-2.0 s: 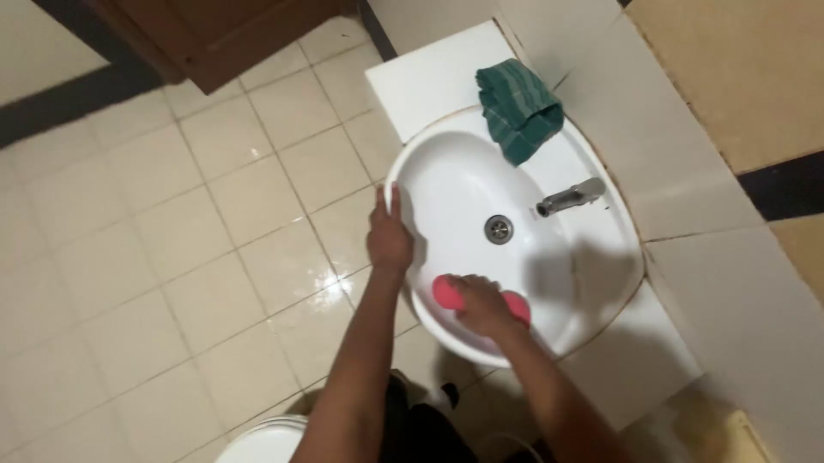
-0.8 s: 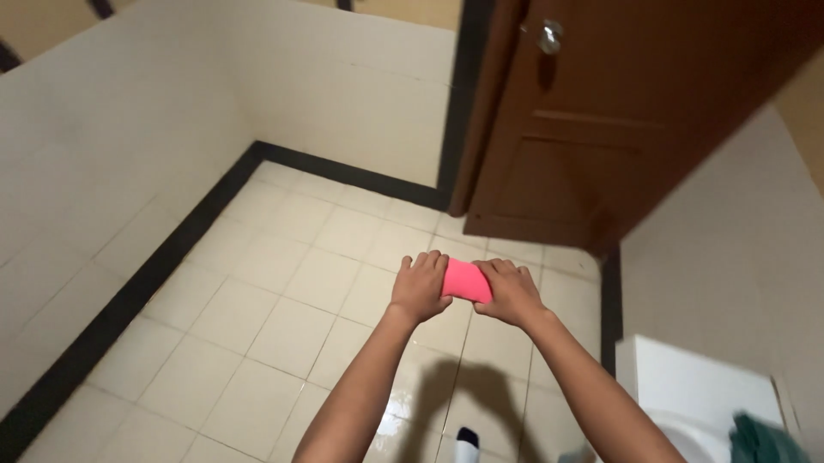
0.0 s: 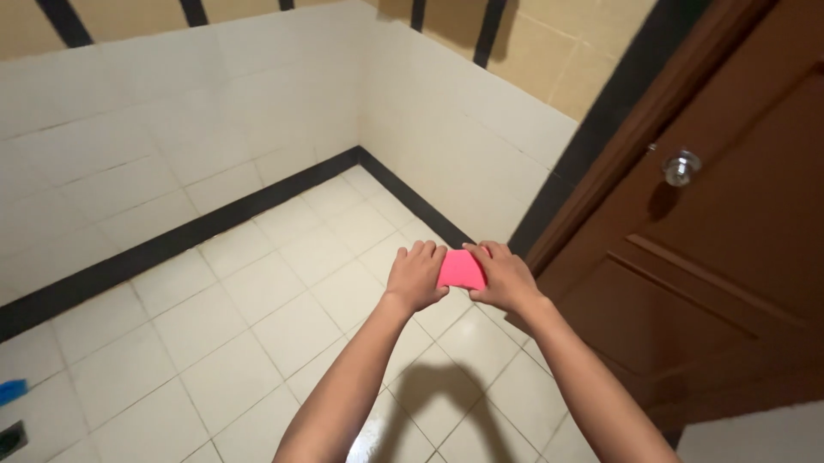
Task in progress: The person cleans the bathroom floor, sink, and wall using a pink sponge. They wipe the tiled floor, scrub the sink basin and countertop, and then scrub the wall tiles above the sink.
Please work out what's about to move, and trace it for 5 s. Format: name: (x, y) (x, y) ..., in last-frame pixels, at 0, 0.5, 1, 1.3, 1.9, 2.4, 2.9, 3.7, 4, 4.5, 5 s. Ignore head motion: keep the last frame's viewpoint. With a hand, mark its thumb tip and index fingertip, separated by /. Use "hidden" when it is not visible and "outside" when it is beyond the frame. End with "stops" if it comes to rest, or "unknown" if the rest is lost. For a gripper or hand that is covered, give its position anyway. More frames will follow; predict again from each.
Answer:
pink sponge: (461, 269) (451, 247) (448, 233) (456, 231) (528, 195) (542, 194) (503, 177) (436, 156) (422, 169) (430, 200) (439, 199)
left hand: (442, 287)/(439, 257) (433, 264)/(432, 238) (431, 247)/(431, 223) (440, 244)/(440, 221) (517, 215)/(509, 187) (534, 211)/(524, 184) (494, 194)/(486, 169) (436, 174)/(419, 157) (428, 188)/(409, 175) (444, 217)/(424, 210) (454, 215)/(436, 209)
right hand: (472, 294)/(467, 245) (465, 269)/(459, 226) (461, 254)/(452, 217) (470, 250)/(461, 215) (542, 214)/(530, 178) (556, 211)/(542, 175) (517, 193)/(504, 160) (453, 166)/(429, 143) (439, 175)/(410, 158) (444, 197)/(414, 190) (450, 195)/(423, 190)

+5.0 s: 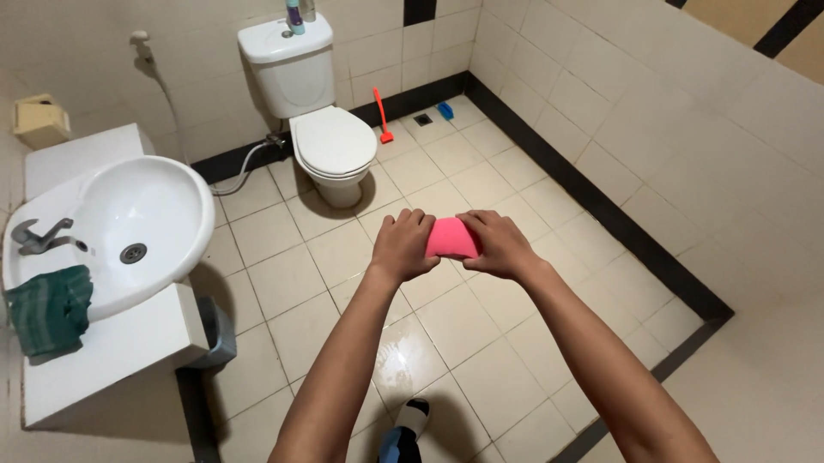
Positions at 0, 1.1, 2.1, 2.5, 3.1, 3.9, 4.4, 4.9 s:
pink sponge: (451, 238) (435, 202) (423, 191) (428, 198) (431, 205) (431, 183) (433, 177) (433, 162)
left hand: (431, 258)/(430, 226) (419, 224)/(415, 190) (410, 214)/(403, 181) (415, 221)/(408, 187) (418, 228)/(411, 197) (418, 207)/(407, 171) (422, 202)/(410, 169) (426, 183)/(413, 153)
right hand: (466, 261)/(460, 216) (450, 223)/(443, 180) (442, 213)/(430, 169) (448, 220)/(435, 176) (453, 228)/(438, 183) (453, 204)/(436, 160) (455, 196)/(438, 153) (456, 184)/(437, 138)

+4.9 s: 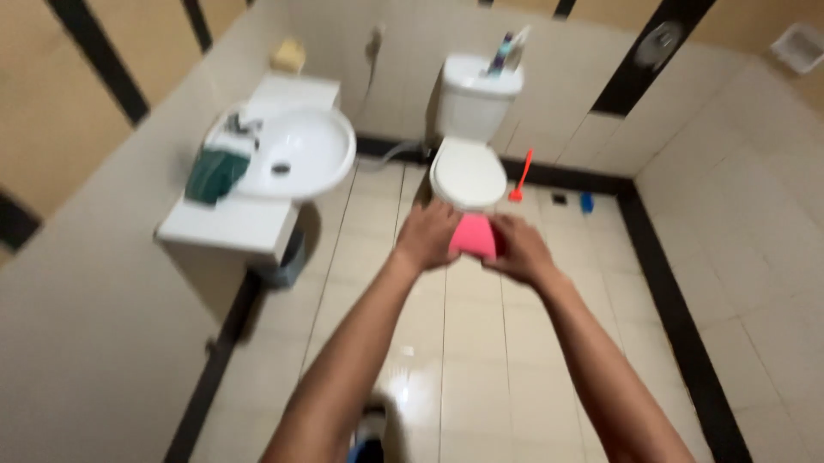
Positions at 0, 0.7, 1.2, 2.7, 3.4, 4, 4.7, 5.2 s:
pink sponge: (472, 235) (466, 241) (384, 224) (241, 166) (238, 186) (218, 191) (217, 203) (223, 209)
left hand: (456, 251)/(456, 219) (447, 258)/(445, 229) (370, 246)/(363, 217) (241, 187)/(218, 164) (235, 208)/(222, 184) (218, 207)/(206, 186) (212, 216)/(208, 197) (213, 217)/(217, 206)
right hand: (485, 265)/(487, 217) (478, 264)/(476, 219) (401, 244)/(390, 202) (260, 172)/(236, 149) (253, 190)/(231, 166) (224, 195)/(213, 175) (226, 209)/(217, 192) (226, 214)/(227, 202)

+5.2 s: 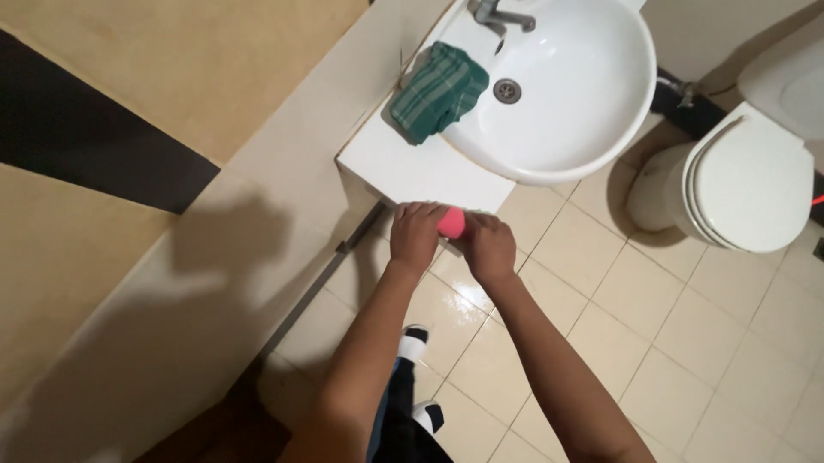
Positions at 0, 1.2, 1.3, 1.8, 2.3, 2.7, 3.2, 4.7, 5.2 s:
pink sponge: (452, 223) (447, 215) (450, 220) (472, 230) (474, 227) (469, 245) (463, 258) (461, 215) (451, 214)
left hand: (434, 224)/(445, 209) (442, 229)/(433, 177) (446, 236)/(437, 180) (418, 202)/(412, 168) (409, 198)/(407, 166) (406, 196)/(405, 166) (404, 193)/(405, 164) (417, 198)/(413, 158) (453, 144)/(437, 109)
right hand: (454, 236)/(462, 216) (457, 234)/(460, 208) (462, 248)/(467, 221) (460, 243)/(467, 206) (457, 239)/(466, 204) (455, 259)/(462, 222) (440, 275)/(453, 237) (443, 222)/(445, 190) (438, 222)/(437, 190)

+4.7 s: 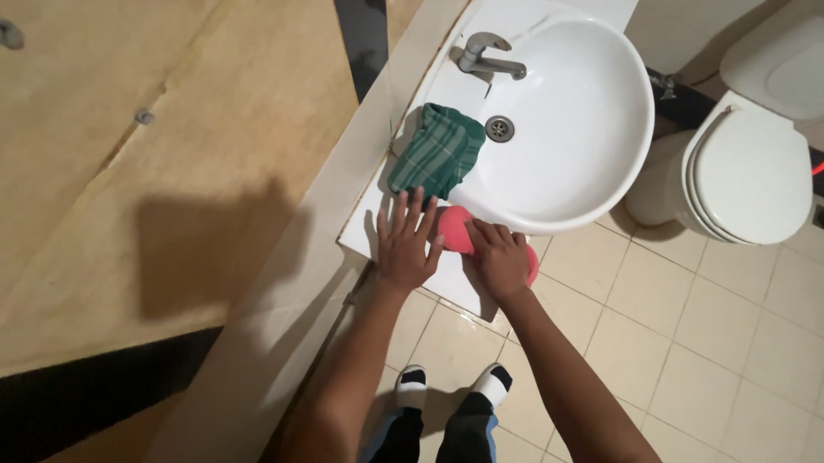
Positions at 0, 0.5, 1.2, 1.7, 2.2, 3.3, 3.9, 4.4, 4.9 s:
pink sponge: (485, 246) (475, 245) (475, 239) (473, 241) (478, 242) (493, 244) (459, 243) (393, 206) (387, 230)
green plaid cloth: (438, 150) (436, 122) (446, 113) stops
left hand: (441, 235)/(433, 197) (469, 177)/(448, 144) (410, 234)/(398, 200) (415, 240)/(397, 205) (425, 246)/(431, 216) (470, 252)/(464, 219) (440, 253)/(443, 233) (375, 212)/(381, 187) (372, 241)/(377, 216)
right hand: (469, 254)/(467, 222) (462, 254)/(458, 223) (458, 247)/(457, 215) (455, 249)/(455, 217) (462, 251)/(461, 217) (471, 257)/(474, 219) (458, 266)/(474, 222) (402, 226)/(410, 189) (396, 253)/(400, 215)

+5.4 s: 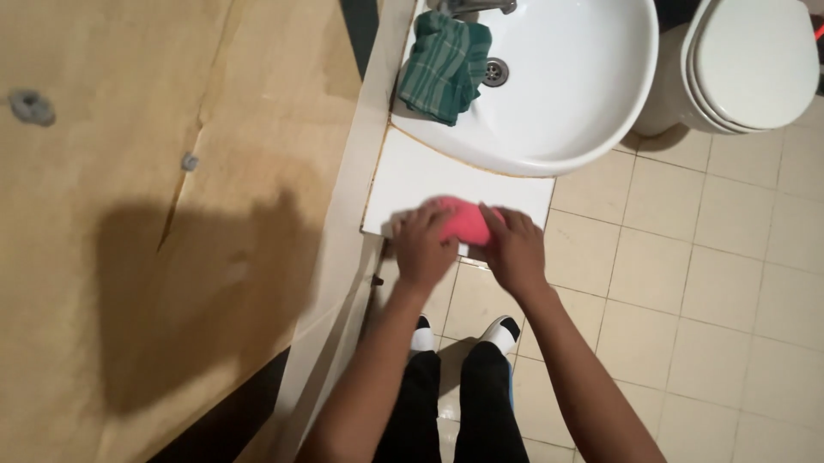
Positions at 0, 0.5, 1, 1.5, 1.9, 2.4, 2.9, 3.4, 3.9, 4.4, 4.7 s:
pink sponge: (466, 223) (478, 215) (442, 200) (427, 226) (440, 197) (471, 211) (488, 230) (483, 245) (490, 206) (496, 242) (510, 210)
left hand: (449, 235)/(452, 210) (463, 231)/(466, 198) (410, 207)/(428, 184) (414, 240)/(408, 213) (430, 208)/(421, 176) (460, 225)/(457, 188) (468, 244)/(476, 212) (462, 255)/(472, 223) (470, 221)/(475, 180) (484, 253)/(486, 208) (499, 226)/(503, 182)
right hand: (481, 242)/(482, 205) (497, 228)/(497, 197) (466, 221)/(462, 187) (440, 244)/(438, 206) (452, 215)/(453, 178) (478, 233)/(486, 194) (497, 254)/(499, 215) (498, 265)/(496, 230) (501, 217)/(498, 190) (511, 257)/(507, 228) (520, 222)/(517, 198)

